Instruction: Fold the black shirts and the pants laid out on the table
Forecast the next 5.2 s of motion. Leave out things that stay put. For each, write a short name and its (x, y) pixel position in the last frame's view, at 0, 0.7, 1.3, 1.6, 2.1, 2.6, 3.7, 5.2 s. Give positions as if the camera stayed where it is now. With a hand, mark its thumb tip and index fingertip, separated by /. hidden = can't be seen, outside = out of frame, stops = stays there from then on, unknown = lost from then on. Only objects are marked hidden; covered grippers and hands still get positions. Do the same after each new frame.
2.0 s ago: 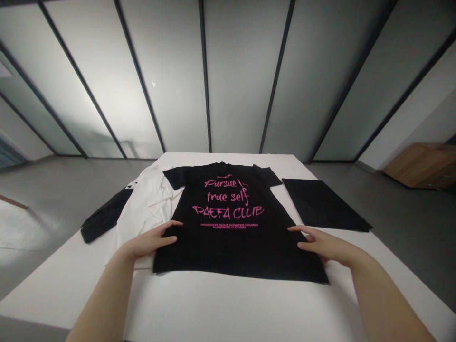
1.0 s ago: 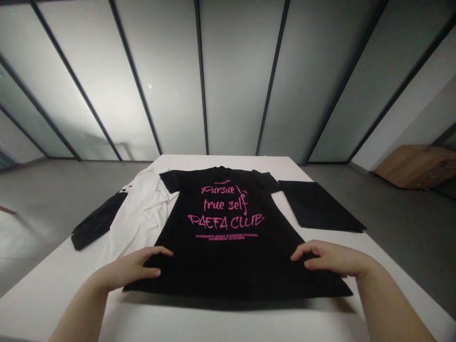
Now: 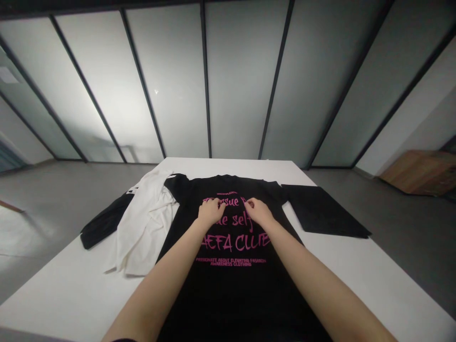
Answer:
black T-shirt with pink lettering: (231, 244) (231, 254) (230, 248) (230, 247) (231, 253) (233, 271) (229, 259) (229, 260)
left hand: (223, 204)/(219, 204) (225, 227)/(221, 217) (211, 199)/(207, 197) (189, 199)/(182, 193) (188, 209)/(186, 203) (186, 235)/(178, 236) (196, 180)/(193, 177) (213, 204)/(207, 199)
right hand: (247, 203)/(246, 204) (248, 229)/(249, 218) (253, 203)/(254, 200) (263, 200)/(266, 196) (274, 212)/(279, 202) (289, 241)/(288, 235) (275, 188)/(279, 178) (292, 197)/(297, 192)

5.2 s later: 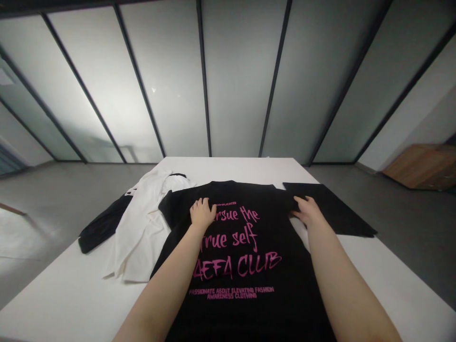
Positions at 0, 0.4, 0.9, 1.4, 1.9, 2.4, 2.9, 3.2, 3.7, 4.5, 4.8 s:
left hand: (213, 205)/(207, 200) (215, 208)/(208, 201) (215, 208)/(208, 202) (215, 208)/(207, 201) (215, 208)/(207, 201) (226, 211)/(220, 204) (171, 205)/(165, 203) (169, 190)/(166, 190) (168, 188)/(161, 188) (202, 198)/(196, 196) (193, 192)/(191, 196)
right hand: (295, 196)/(300, 191) (268, 198)/(264, 195) (252, 208)/(253, 201) (251, 193)/(253, 187) (251, 192)/(255, 186) (257, 203)/(262, 197) stops

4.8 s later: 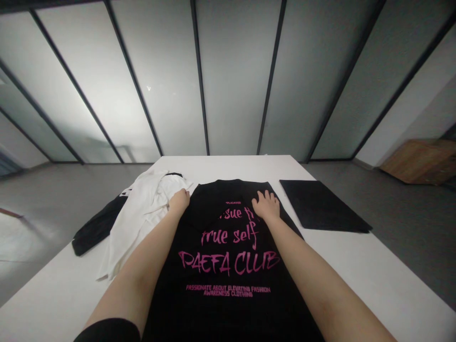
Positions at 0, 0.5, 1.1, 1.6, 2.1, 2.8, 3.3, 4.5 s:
black T-shirt with pink lettering: (228, 260) (228, 260) (228, 261) (229, 260) (231, 254) (232, 248) (232, 247) (230, 231)
left hand: (188, 192)/(187, 196) (189, 192)/(187, 194) (202, 194)/(196, 188) (205, 196)/(199, 192) (209, 194)/(199, 188) (209, 190)/(200, 183) (206, 203)/(202, 196) (210, 201)/(202, 193)
right hand: (254, 199)/(260, 192) (255, 199)/(260, 192) (255, 199)/(260, 191) (251, 198)/(259, 191) (250, 195)/(258, 188) (248, 190)/(256, 182) (248, 205)/(249, 196) (247, 200)/(254, 192)

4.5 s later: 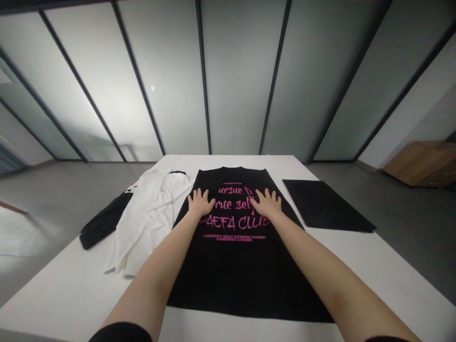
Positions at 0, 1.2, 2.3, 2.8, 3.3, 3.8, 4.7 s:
left hand: (214, 199)/(206, 191) (204, 200)/(196, 199) (182, 193)/(188, 192) (176, 193)/(186, 189) (194, 193)/(197, 193) (212, 205)/(203, 197) (205, 205)/(199, 200)

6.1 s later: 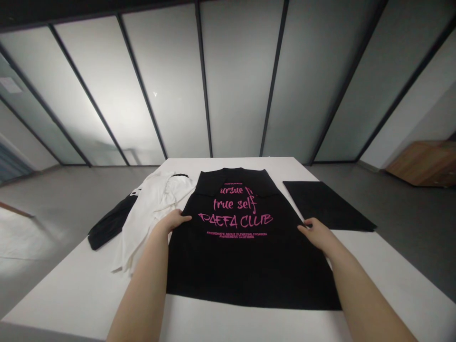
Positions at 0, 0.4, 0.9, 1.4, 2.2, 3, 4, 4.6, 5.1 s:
left hand: (191, 218)/(185, 218) (205, 210)/(198, 206) (231, 221)/(230, 215) (234, 236)/(229, 220) (256, 267)/(259, 241) (252, 253)/(252, 232) (209, 216)/(202, 209) (221, 222)/(218, 214) (272, 206)/(270, 201)
right hand: (299, 225)/(301, 224) (285, 224)/(284, 217) (270, 277)/(257, 234) (266, 254)/(266, 251) (276, 242)/(275, 236) (286, 227)/(291, 222) (272, 230)/(280, 217) (292, 226)/(298, 222) (281, 224)/(280, 219)

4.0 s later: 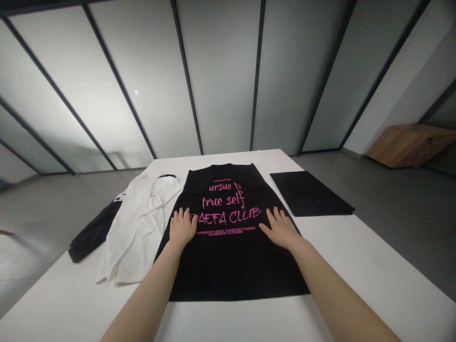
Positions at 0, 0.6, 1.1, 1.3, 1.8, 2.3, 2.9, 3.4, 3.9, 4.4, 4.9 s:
black T-shirt with pink lettering: (225, 222) (226, 222) (223, 223) (222, 224) (216, 224) stops
left hand: (197, 216)/(190, 209) (208, 221)/(205, 212) (257, 200)/(255, 195) (264, 190)/(262, 187) (239, 179)/(237, 178) (228, 186)/(228, 177) (235, 195)/(233, 190) stops
right hand: (259, 224)/(267, 210) (278, 217)/(284, 213) (266, 217)/(266, 211) (253, 225)/(250, 216) (242, 234)/(238, 224) (237, 268)/(228, 250) (233, 250)/(229, 227) (235, 307)/(221, 243) (223, 288)/(214, 266) (231, 294)/(223, 293) (227, 273)/(225, 238)

